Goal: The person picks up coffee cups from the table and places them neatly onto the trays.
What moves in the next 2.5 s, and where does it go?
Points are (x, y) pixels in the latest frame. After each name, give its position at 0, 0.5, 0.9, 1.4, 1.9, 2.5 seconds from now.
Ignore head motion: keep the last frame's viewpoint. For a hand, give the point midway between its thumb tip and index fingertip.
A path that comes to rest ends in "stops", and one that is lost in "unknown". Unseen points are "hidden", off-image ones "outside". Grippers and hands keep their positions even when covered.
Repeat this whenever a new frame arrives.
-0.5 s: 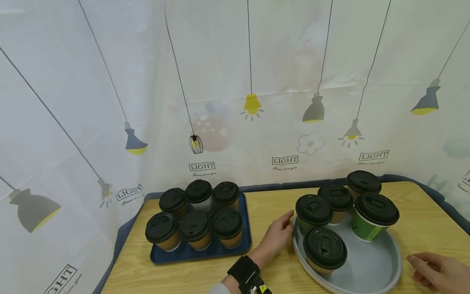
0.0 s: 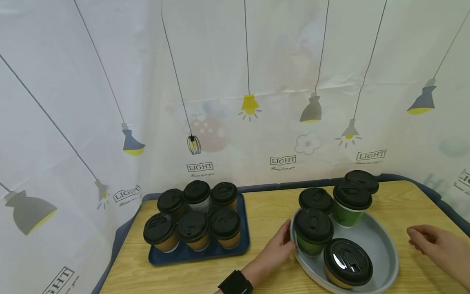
brown paper coffee cup with black lid: (361, 185) (361, 185) (360, 186) (369, 185) (389, 196) (378, 219)

